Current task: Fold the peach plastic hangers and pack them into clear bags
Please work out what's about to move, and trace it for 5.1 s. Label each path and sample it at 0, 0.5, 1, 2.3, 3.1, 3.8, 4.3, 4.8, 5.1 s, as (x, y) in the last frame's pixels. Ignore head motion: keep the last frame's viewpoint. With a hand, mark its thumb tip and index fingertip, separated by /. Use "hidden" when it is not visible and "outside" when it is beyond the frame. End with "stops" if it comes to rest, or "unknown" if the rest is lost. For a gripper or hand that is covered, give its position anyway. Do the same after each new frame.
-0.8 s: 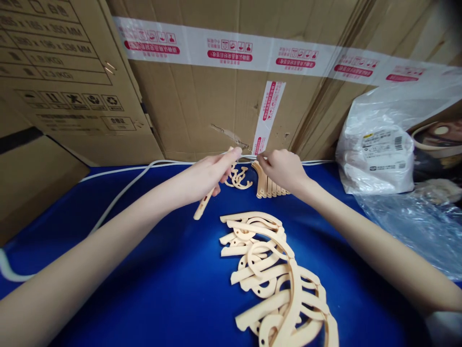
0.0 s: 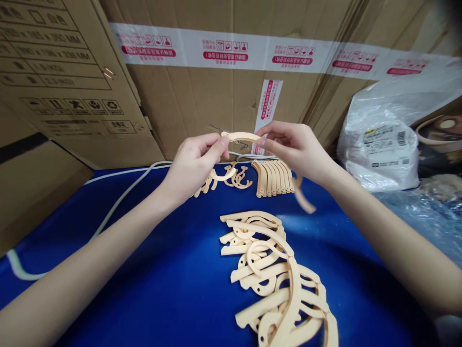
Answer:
peach plastic folding hanger: (260, 142) (295, 159) (289, 159) (279, 159) hidden hidden hidden hidden hidden
left hand: (231, 138)/(225, 161) (237, 165)/(235, 177) (245, 151)/(243, 165) (228, 140)/(228, 158) (243, 179)/(238, 173) (265, 197)/(265, 181) (265, 197)/(268, 179) (265, 199)/(267, 177) (254, 217)/(255, 194)
right hand: (257, 143)/(254, 144) (275, 128)/(261, 135) (293, 118)/(290, 122) (262, 131)/(256, 148) (279, 173)/(273, 175) (274, 187)/(266, 184) (274, 185)/(267, 183) (274, 186)/(268, 182) (264, 230)/(269, 221)

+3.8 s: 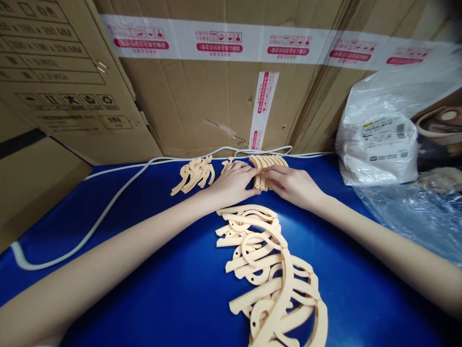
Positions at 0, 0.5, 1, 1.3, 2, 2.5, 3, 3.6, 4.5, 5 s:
peach plastic folding hanger: (279, 254) (279, 254) (279, 254) (279, 254) (284, 218) (297, 223) (341, 197) (238, 153) (240, 167) (229, 167)
left hand: (260, 191)/(260, 175) (260, 190)/(263, 173) (260, 192)/(262, 171) (247, 209)/(249, 187) (242, 173)/(242, 187) (248, 173)/(241, 191) (216, 157)/(203, 164) (248, 175)/(250, 161) (243, 188)/(250, 175) (244, 168)/(246, 162)
right hand: (269, 180)/(262, 177) (269, 179)/(262, 177) (269, 179)/(264, 175) (256, 221)/(262, 214) (253, 181)/(250, 175) (256, 172)/(252, 178) (270, 143)/(259, 150) (276, 145)/(282, 140) (259, 163)/(262, 177) (277, 154)/(275, 163)

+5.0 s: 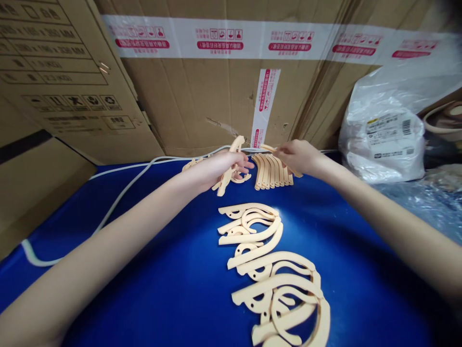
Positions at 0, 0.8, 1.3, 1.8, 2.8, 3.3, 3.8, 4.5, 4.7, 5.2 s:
peach plastic folding hanger: (230, 166) (246, 168) (247, 167) (247, 166) (247, 156) (263, 128) (283, 155) (303, 170) (278, 159) (250, 125)
left hand: (245, 166)/(247, 161) (258, 169)/(261, 163) (259, 167)/(261, 161) (259, 167)/(261, 160) (252, 111)/(252, 145) (245, 113)/(239, 133) (253, 115)/(246, 143) (240, 157)/(236, 159) (251, 139)/(249, 156) (243, 115)/(247, 132)
right hand: (278, 153)/(277, 161) (273, 165)/(268, 154) (272, 166)/(267, 155) (272, 165)/(266, 155) (259, 138)/(255, 156) (264, 133)/(264, 143) (273, 131)/(269, 144) (277, 127)/(270, 131) (291, 117)/(295, 115) (279, 131)/(283, 134)

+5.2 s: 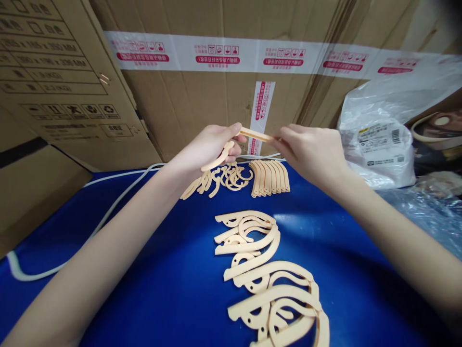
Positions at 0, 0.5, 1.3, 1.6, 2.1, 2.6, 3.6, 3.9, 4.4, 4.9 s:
peach plastic folding hanger: (245, 135) (259, 155) hidden hidden hidden hidden hidden hidden hidden hidden
peach plastic folding hanger: (258, 238) (258, 238) (258, 238) (258, 238) (258, 238) (258, 238) (271, 209) (310, 192) (313, 195) (267, 186)
left hand: (239, 126)/(242, 142) (253, 137)/(246, 156) (217, 169)/(213, 165) (219, 188)/(222, 170) (214, 184)/(215, 171) (228, 216)/(227, 201) (229, 155)/(226, 175) (197, 141)/(190, 157) (183, 167)/(178, 170) (206, 151)/(210, 171)
right hand: (274, 141)/(278, 144) (263, 159)/(262, 170) (283, 165)/(282, 162) (284, 176)/(278, 176) (279, 178)/(269, 178) (272, 182)/(265, 181) (243, 165)/(249, 171) (249, 156)/(250, 172) (253, 158)/(241, 171) unknown

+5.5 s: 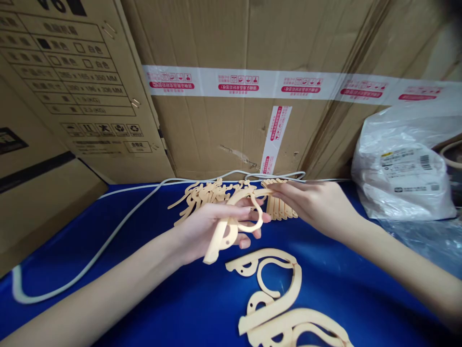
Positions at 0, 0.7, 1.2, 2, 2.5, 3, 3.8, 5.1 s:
peach plastic folding hanger: (244, 200) (233, 216) (254, 205) (268, 193) (294, 176) (315, 200) (295, 174) hidden
left hand: (258, 214)/(264, 208) (252, 216)/(257, 206) (273, 203)/(278, 200) (286, 164)/(281, 185) (264, 161)/(257, 179) (268, 173)/(263, 186) (280, 181)/(279, 203) (193, 178)/(191, 184)
right hand: (279, 196)/(270, 191) (302, 179)/(299, 181) (292, 188)/(290, 182) (272, 205)/(273, 204) (295, 175)/(291, 174) (290, 183)/(302, 200) (323, 160)/(329, 154) (307, 179)/(305, 178)

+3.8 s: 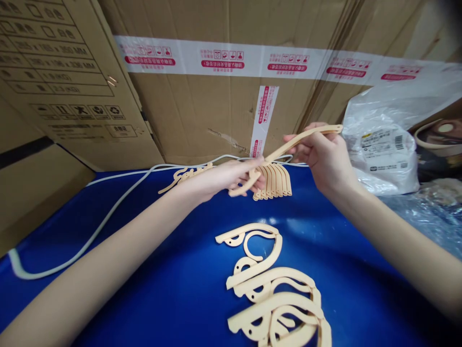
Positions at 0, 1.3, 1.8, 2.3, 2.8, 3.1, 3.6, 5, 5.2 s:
peach plastic folding hanger: (261, 248) (261, 248) (261, 248) (261, 248) (260, 246) (261, 223) (291, 222) (229, 167) (234, 183)
left hand: (261, 159)/(260, 180) (180, 161)/(179, 167) (187, 183)/(181, 177) (188, 191)/(184, 182) (230, 232)/(224, 234) (231, 205)/(231, 202) (227, 183)/(226, 199) (238, 196)/(243, 181) (243, 200)/(251, 185)
right hand: (300, 138)/(306, 132) (288, 158)/(288, 158) (293, 183)/(290, 185) (290, 182)/(284, 183) (239, 232)/(235, 228) (239, 205)/(236, 203) (251, 189)/(241, 185) (271, 164)/(275, 153) (266, 174)/(260, 170)

